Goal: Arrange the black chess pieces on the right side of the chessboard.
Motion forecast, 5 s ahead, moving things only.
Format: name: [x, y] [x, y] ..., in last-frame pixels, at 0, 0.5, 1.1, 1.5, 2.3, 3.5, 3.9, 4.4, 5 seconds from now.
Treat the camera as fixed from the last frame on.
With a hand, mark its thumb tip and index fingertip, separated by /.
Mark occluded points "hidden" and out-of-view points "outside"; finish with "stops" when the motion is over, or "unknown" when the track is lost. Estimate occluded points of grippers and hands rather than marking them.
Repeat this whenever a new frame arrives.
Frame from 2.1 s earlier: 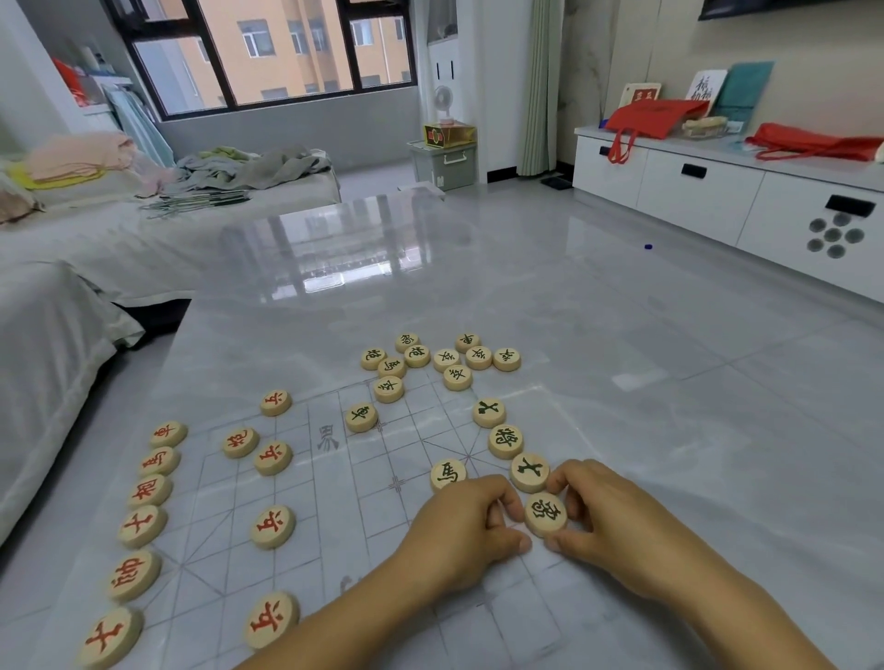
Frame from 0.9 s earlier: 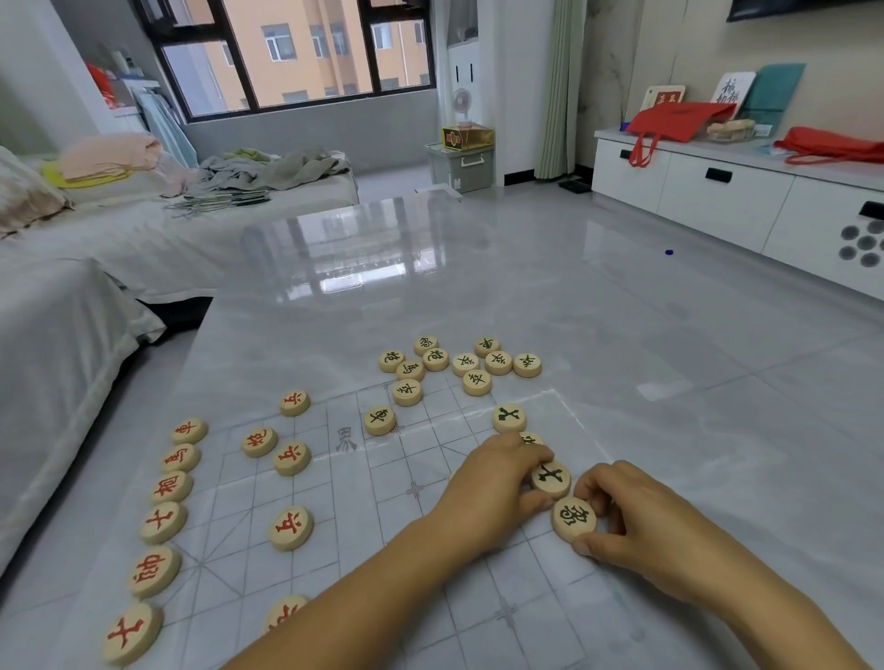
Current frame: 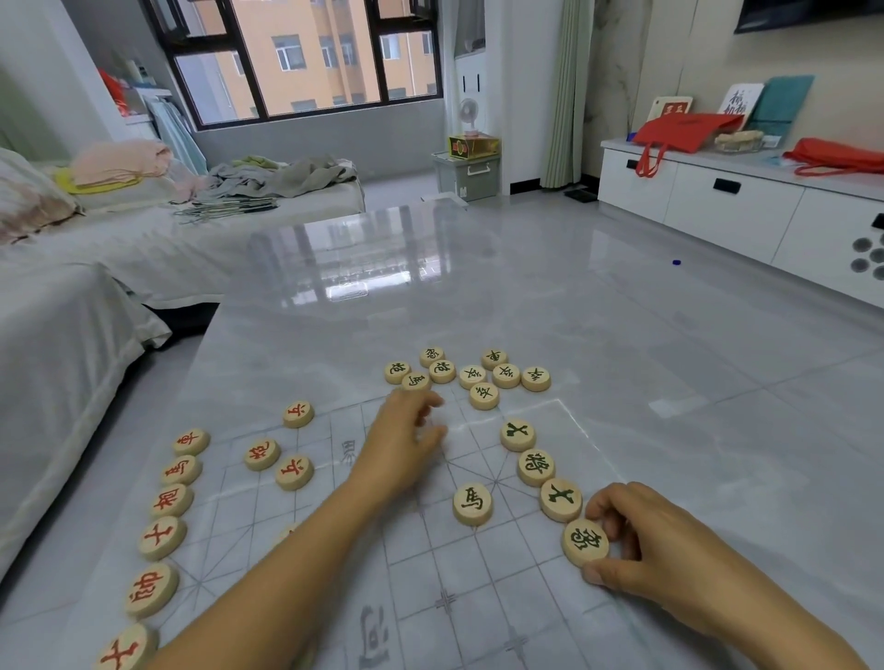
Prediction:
black elephant chess piece: [432, 356] [432, 356] [432, 356] [432, 356] [432, 356] [502, 414] stops
left hand: [445, 416]/[445, 391] [412, 407]/[398, 397] [379, 423]/[371, 413] [400, 446]/[396, 419] [400, 373]/[396, 351] [500, 425]/[507, 384] [481, 408]/[508, 382] [509, 407]/[506, 385] [469, 363]/[480, 344]
right hand: [573, 566]/[579, 520] [576, 571]/[579, 520] [575, 567]/[580, 523] [573, 564]/[578, 520] [575, 562]/[577, 518] [575, 564]/[579, 522] [576, 563]/[581, 522] [574, 562]/[581, 522] [604, 466]/[595, 451]

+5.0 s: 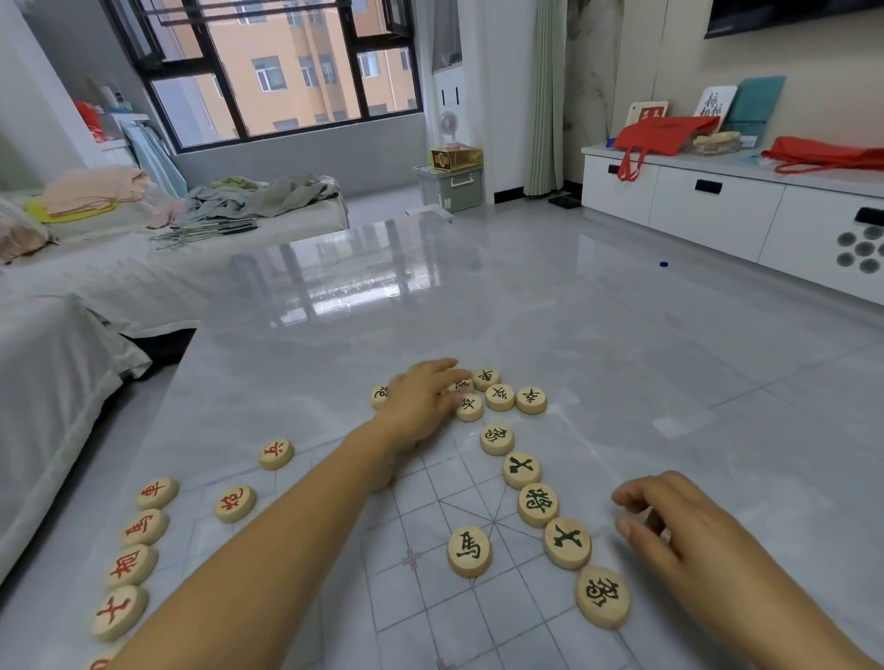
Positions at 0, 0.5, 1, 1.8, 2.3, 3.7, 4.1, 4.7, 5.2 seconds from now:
black horse chess piece: [470, 550] [470, 550] [470, 550] [468, 550] [478, 641] hidden hidden hidden hidden
black horse chess piece: [388, 416] [375, 420] [348, 435] stops
black chariot chess piece: [486, 377] [486, 377] [486, 377] [352, 402] [383, 530] hidden [411, 514] stops
black cannon chess piece: [413, 400] [397, 403] [370, 415] stops
black pawn chess piece: [464, 384] [413, 414] [361, 446] stops
black pawn chess piece: [500, 397] [479, 408] [405, 449] stops
left hand: [459, 387]/[470, 365] [466, 408]/[486, 382] [328, 408]/[346, 388] [352, 405]/[356, 388] [379, 543]/[391, 500] unknown
right hand: [612, 504]/[601, 486] [617, 500]/[598, 472] [612, 504]/[596, 474] [490, 536]/[467, 524] outside unknown

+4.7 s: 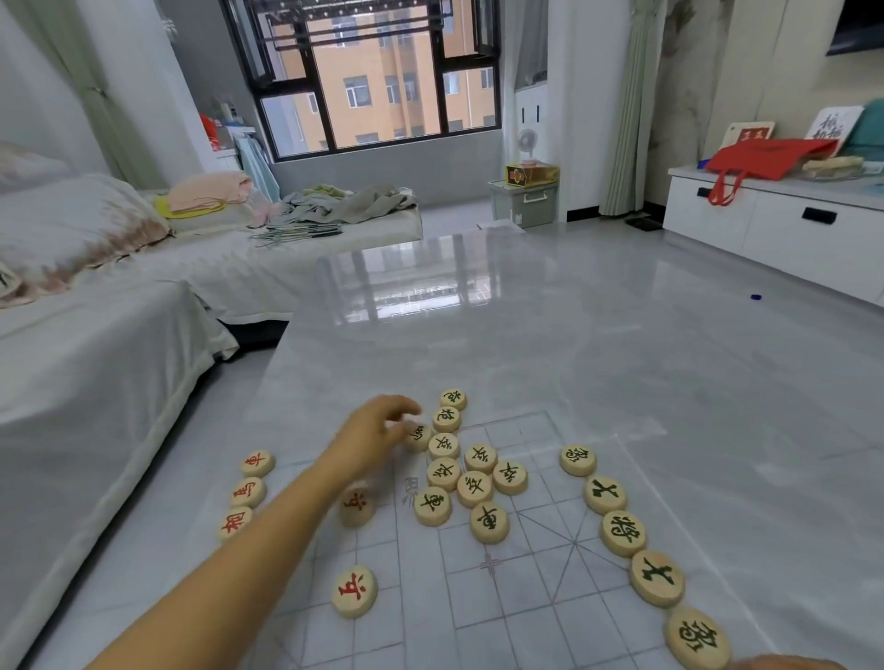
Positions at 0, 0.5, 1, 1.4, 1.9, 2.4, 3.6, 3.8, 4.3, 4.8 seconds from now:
black horse chess piece: [417, 437] [417, 437] [467, 432] [511, 429] [546, 428] [557, 432] stops

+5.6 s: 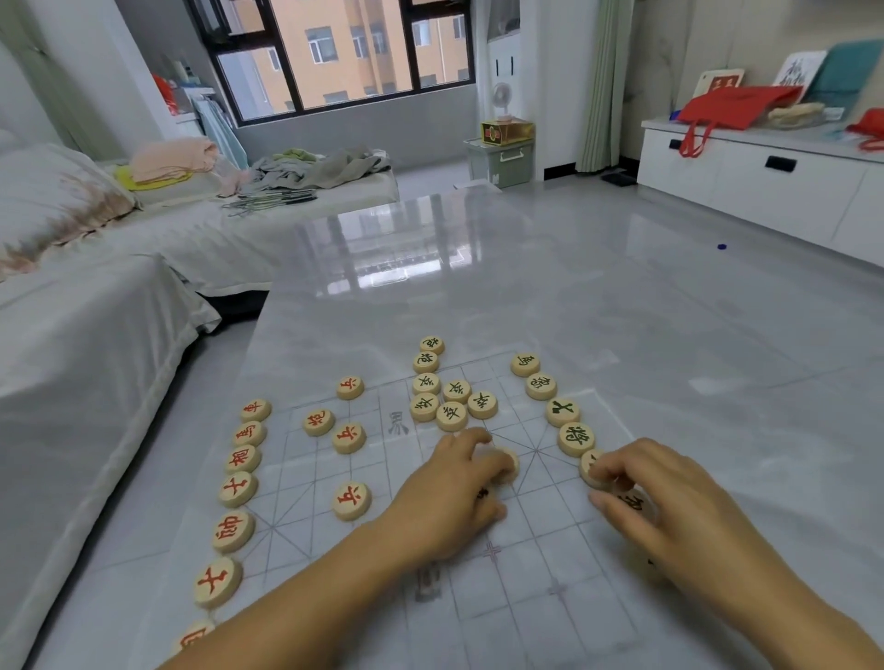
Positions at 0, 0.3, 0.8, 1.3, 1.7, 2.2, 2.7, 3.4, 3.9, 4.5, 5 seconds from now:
black chariot chess piece: [482, 492] [496, 519] [526, 576] [530, 582] [531, 581] [527, 549] [498, 347] [510, 342] stops
black chariot chess piece: [506, 466] [575, 545] [603, 633] [690, 618] [692, 611] stops
black pawn chess piece: [452, 414] [452, 414] [452, 414] [452, 414] [452, 414] [452, 414] [452, 414] [452, 414] [452, 414] [453, 440] [455, 448]
left hand: [507, 494]/[515, 452] [569, 558]/[566, 516] [535, 591]/[536, 537] [543, 600]/[536, 537] [543, 606]/[534, 543] [539, 568]/[530, 522] [495, 347]/[489, 328] [509, 345]/[498, 328] [410, 371]/[416, 358] [439, 446]/[456, 406] [410, 379]/[415, 364]
right hand: [586, 500]/[590, 495] [593, 538]/[593, 512] outside/[596, 638] [659, 633]/[692, 593] [661, 625]/[704, 594] [666, 612]/[700, 539] [772, 576]/[684, 508] [742, 536]/[674, 484] [700, 486]/[666, 468] [572, 439]/[573, 442] [586, 435]/[588, 429]

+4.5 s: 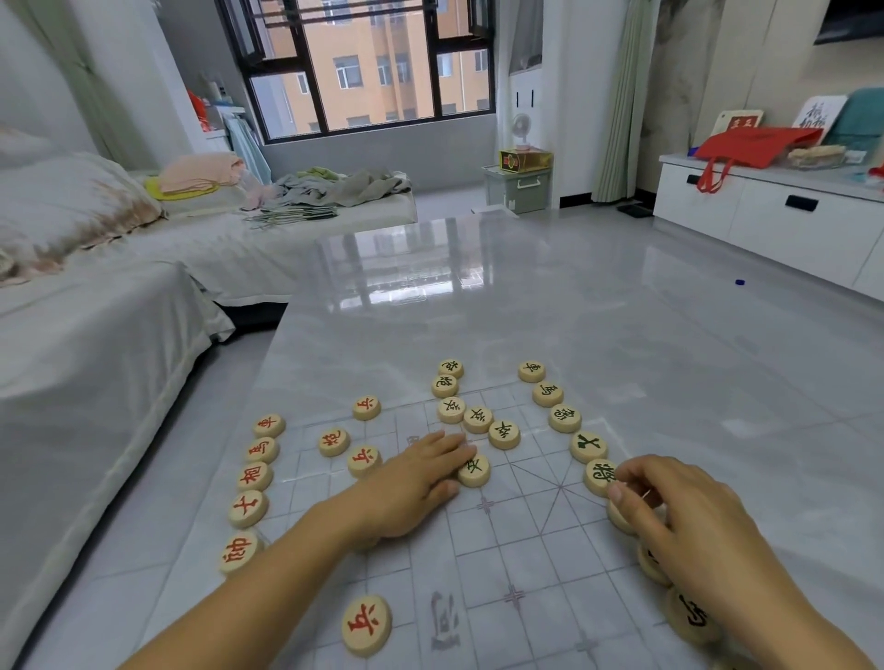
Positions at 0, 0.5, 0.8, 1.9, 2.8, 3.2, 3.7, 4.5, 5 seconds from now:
black cannon chess piece: [450, 369] [450, 369] [450, 369] [450, 369] [450, 369] [450, 369] [497, 361] [486, 400] [488, 407]
black cannon chess piece: [445, 385] [445, 385] [444, 385] [554, 604] [587, 641] stops
left hand: [458, 476]/[477, 434] [430, 403]/[435, 387] [428, 395]/[429, 383] [577, 636]/[548, 572] [464, 496]/[459, 463] [426, 372]/[430, 359] [497, 367]/[504, 354] [499, 406]/[491, 387] [491, 411]/[484, 385]
right hand: [606, 479]/[605, 481] [621, 476]/[623, 469] [624, 480]/[626, 469] [626, 516]/[624, 506] [563, 649]/[557, 589] [540, 616]/[531, 518] [555, 514]/[548, 530] [620, 593]/[533, 501] [639, 591]/[551, 505]

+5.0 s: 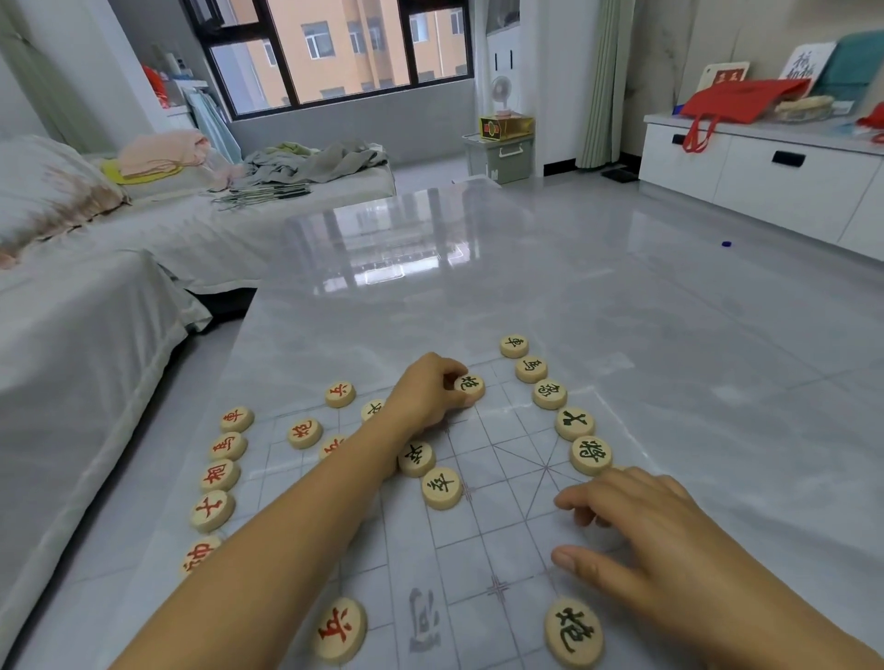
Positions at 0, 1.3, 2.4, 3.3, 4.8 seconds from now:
black pawn chess piece: [442, 486] [443, 499] outside outside outside
black pawn chess piece: [416, 457] [416, 457] [416, 457] [438, 480] [496, 610]
left hand: [472, 391]/[464, 364] [445, 507]/[456, 461] outside/[509, 654] [444, 469]/[438, 445] [505, 602]/[507, 531]
right hand: [628, 595]/[533, 491] [545, 642]/[527, 538] outside/[498, 661] outside/[499, 656] outside

